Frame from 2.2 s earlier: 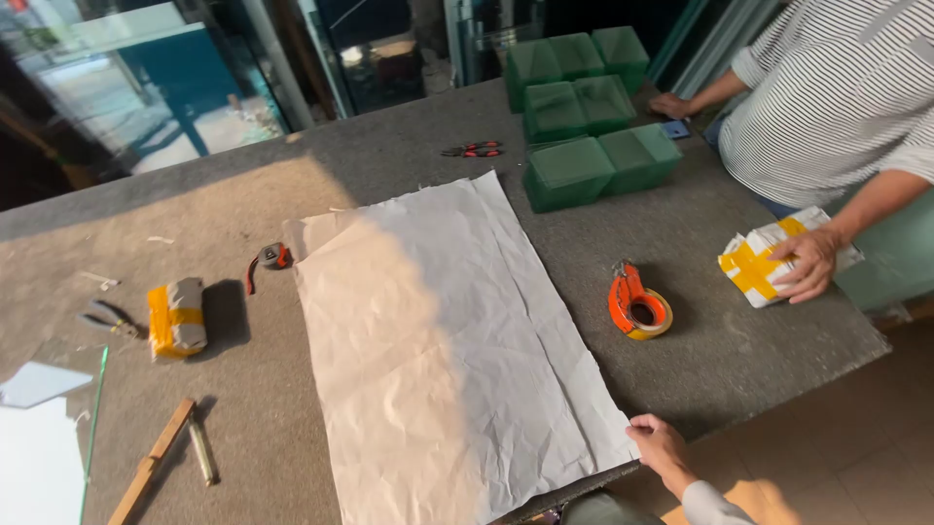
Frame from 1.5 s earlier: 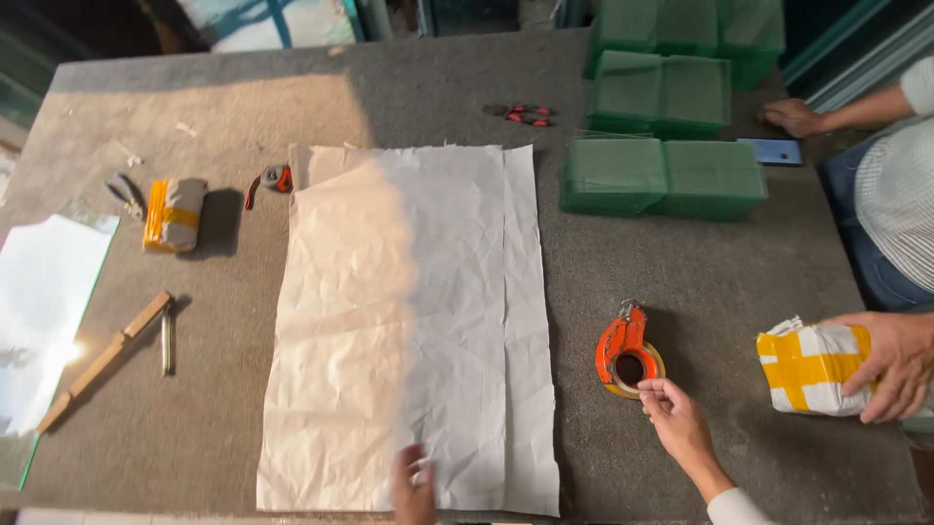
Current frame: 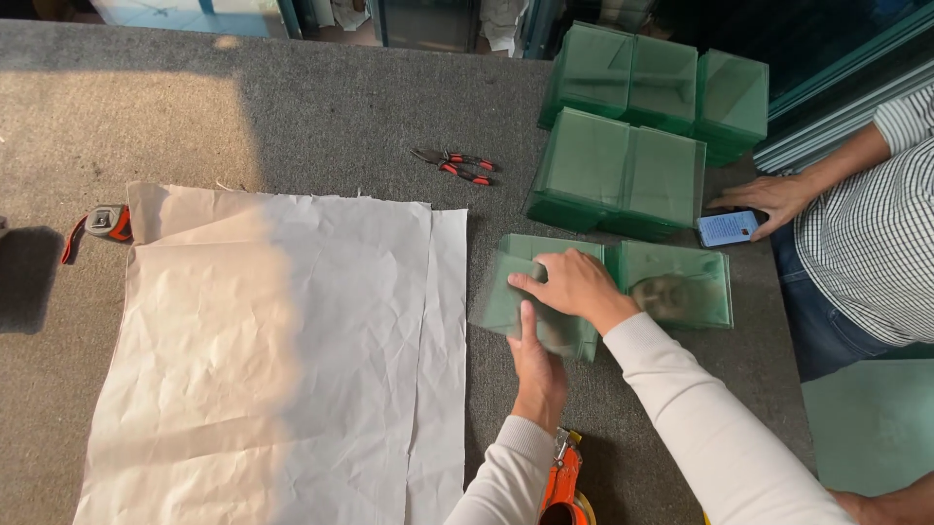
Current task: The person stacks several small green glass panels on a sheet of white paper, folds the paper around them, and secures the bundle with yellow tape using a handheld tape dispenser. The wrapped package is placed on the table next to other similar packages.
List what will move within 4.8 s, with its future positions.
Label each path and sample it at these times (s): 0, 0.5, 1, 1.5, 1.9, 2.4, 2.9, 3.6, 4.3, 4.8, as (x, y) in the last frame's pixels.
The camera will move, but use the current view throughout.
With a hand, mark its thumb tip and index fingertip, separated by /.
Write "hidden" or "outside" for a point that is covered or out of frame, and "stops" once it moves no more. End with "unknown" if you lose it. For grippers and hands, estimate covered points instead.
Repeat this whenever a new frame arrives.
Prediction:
stack of green glass panels: (537, 303) (524, 347) (349, 493) (236, 446) (255, 442) (250, 438) (243, 435) (245, 452) (241, 437) (238, 440)
left hand: (525, 281)/(517, 291) (504, 341)/(503, 324) (294, 489)/(310, 457) outside/(239, 510) outside/(243, 509) outside/(246, 506) outside/(247, 505) outside/(244, 505) outside/(250, 506) (195, 476)/(219, 450)
right hand: (511, 278)/(538, 273) (516, 314)/(542, 308) (325, 474)/(334, 439) (192, 446)/(212, 419) (215, 441)/(240, 399) (218, 423)/(253, 378) (215, 421)/(256, 377) (217, 436)/(262, 386) (215, 426)/(248, 391) (231, 405)/(268, 379)

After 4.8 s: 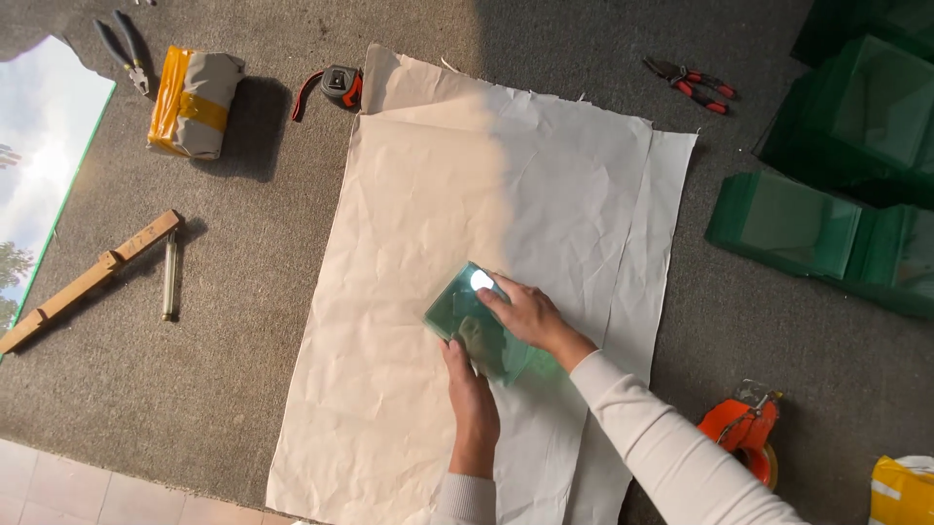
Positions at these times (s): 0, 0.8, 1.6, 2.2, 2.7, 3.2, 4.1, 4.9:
stack of green glass panels: (795, 223) (795, 223) (795, 223) (738, 266) (707, 256) (712, 341) (482, 329) (476, 330)
left hand: (452, 344)/(453, 326) (462, 253)/(466, 266) (711, 334)/(704, 311) (754, 243)/(721, 250) (691, 249)/(665, 239) (711, 335)/(680, 305) (487, 354)/(433, 347) (436, 348)/(429, 317)
right hand: (482, 287)/(490, 272) (554, 324)/(531, 316) (812, 199)/(821, 175) (754, 252)/(772, 234) (743, 247)/(749, 251) (736, 326)/(735, 328) (452, 317)/(466, 314) (463, 287)/(472, 272)

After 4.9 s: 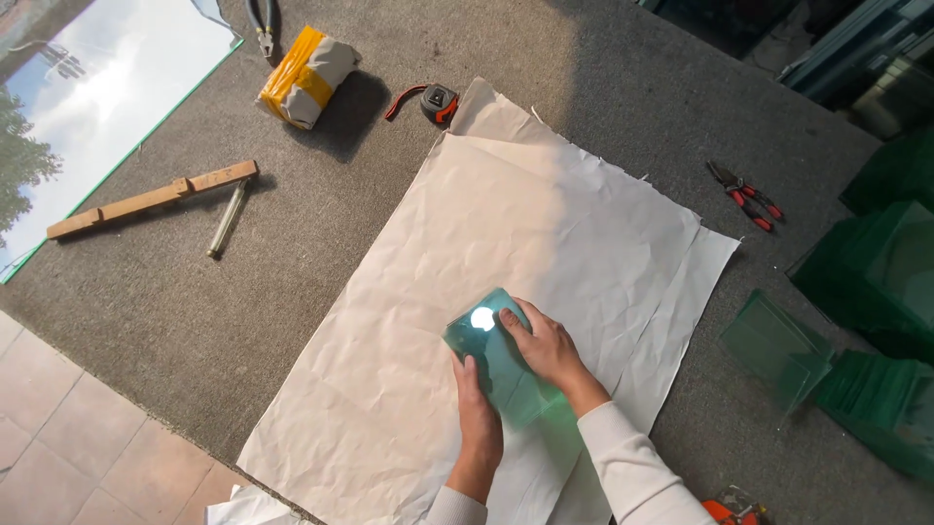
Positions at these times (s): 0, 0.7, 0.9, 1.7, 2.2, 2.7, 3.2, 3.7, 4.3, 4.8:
stack of green glass panels: (776, 350) (776, 350) (776, 350) (776, 350) (754, 356) (744, 367) (722, 382) (725, 392) (733, 403) (726, 407)
left hand: (465, 354)/(461, 325) (519, 277)/(503, 286) (477, 294)/(482, 278) (440, 380)/(432, 353) (750, 450)/(719, 427) (773, 374)/(762, 369) (706, 370)/(718, 369) (717, 376)/(691, 351) (733, 372)/(745, 358) (603, 519)/(604, 462)
right hand: (504, 307)/(510, 298) (596, 363)/(534, 344) (608, 372)/(577, 369) (588, 325)/(575, 308) (758, 332)/(804, 308) (756, 339)/(788, 327) (749, 379)/(771, 362) (758, 411)/(774, 380) (763, 421)/(776, 398) (738, 403)/(736, 390)

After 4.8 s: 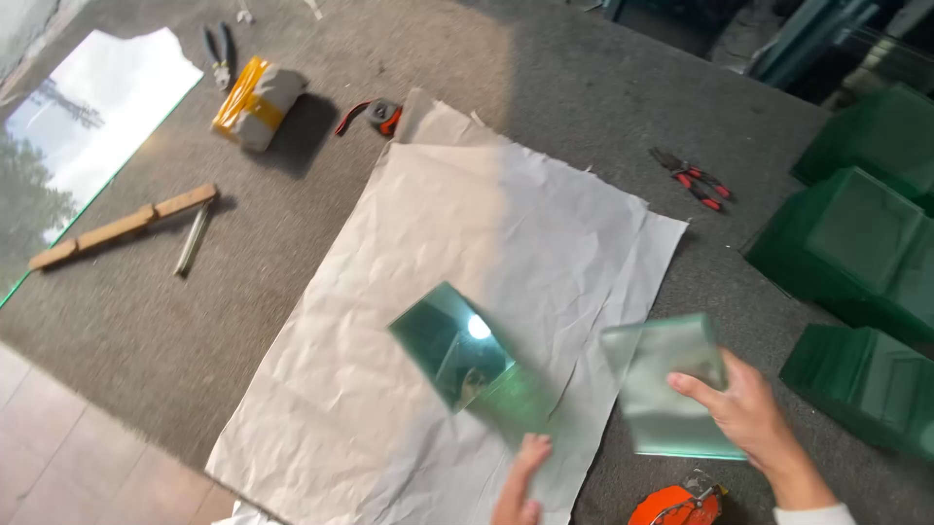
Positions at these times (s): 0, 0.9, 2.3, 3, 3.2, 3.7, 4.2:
large white wrapping paper: (445, 328) (445, 328) (445, 328) (462, 334) (458, 337) (461, 346) (463, 309)
stack of green glass panels: (674, 385) (443, 344) (453, 342) stops
left hand: (536, 499)/(546, 445) (375, 393)/(371, 364) (443, 246)/(448, 279) (281, 487)/(262, 450) (255, 429)/(227, 398) (239, 447)/(255, 434) (266, 376)/(301, 366)
right hand: (669, 376)/(673, 364) (423, 330)/(436, 302) (532, 362)/(498, 376) outside outside (326, 523)/(329, 520) outside/(339, 503)

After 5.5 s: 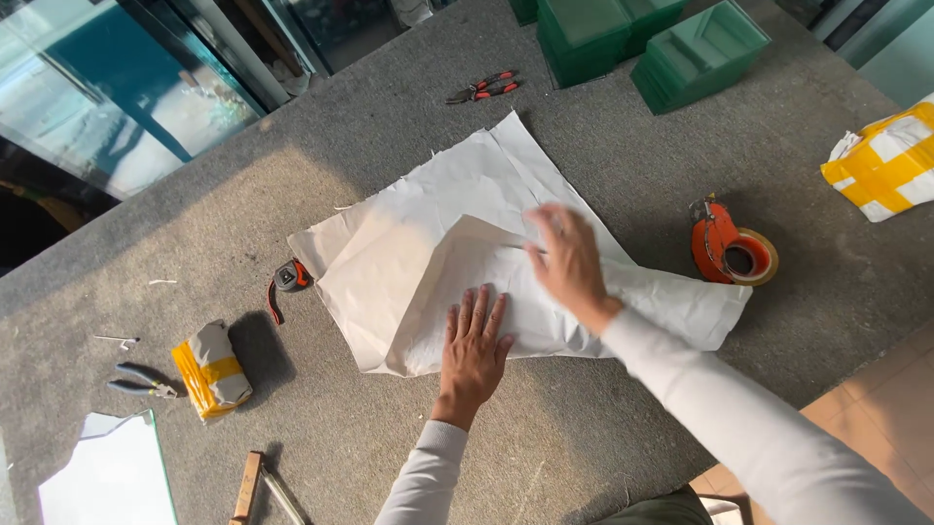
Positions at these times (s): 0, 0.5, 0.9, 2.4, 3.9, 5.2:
large white wrapping paper: (489, 270) (481, 257) (477, 265) (480, 252) (466, 248) (476, 315)
left hand: (512, 334)/(503, 294) (489, 285)/(485, 268) (410, 339)/(404, 327) (491, 276)/(472, 273) (501, 263)/(494, 279) (497, 302)/(487, 310)
right hand: (525, 254)/(523, 232) (496, 296)/(498, 269) (494, 293)/(501, 273) (495, 283)/(496, 271) (477, 156)/(508, 142) (524, 322)/(502, 313)

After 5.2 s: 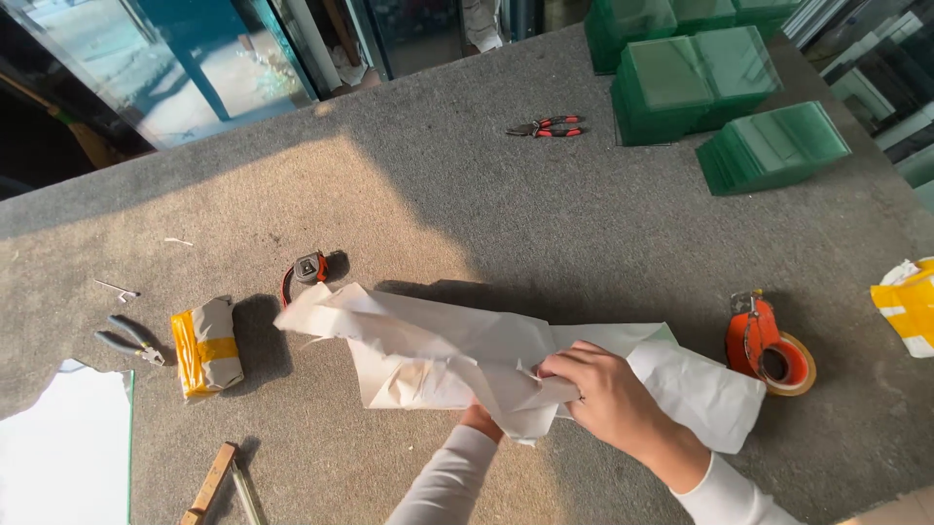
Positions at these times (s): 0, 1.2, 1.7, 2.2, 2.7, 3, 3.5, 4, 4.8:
large white wrapping paper: (504, 365) (530, 387) (524, 399) (519, 399) (529, 401) (520, 393) (529, 386) (537, 381) (572, 366)
left hand: (518, 350)/(506, 354) (450, 442)/(455, 420) (464, 431)/(458, 416) (465, 434)/(456, 419) (468, 422)/(471, 413) (461, 418)/(460, 405) (539, 405)/(535, 368) (517, 404)/(548, 352) (582, 318)/(543, 325)
right hand: (562, 392)/(543, 379) (544, 460)/(523, 461) (651, 359)/(660, 368) (647, 347)/(659, 361) (543, 429)/(553, 382) (540, 418)/(512, 376) (540, 408)/(515, 366) (512, 492)/(550, 443) (570, 351)/(563, 372)

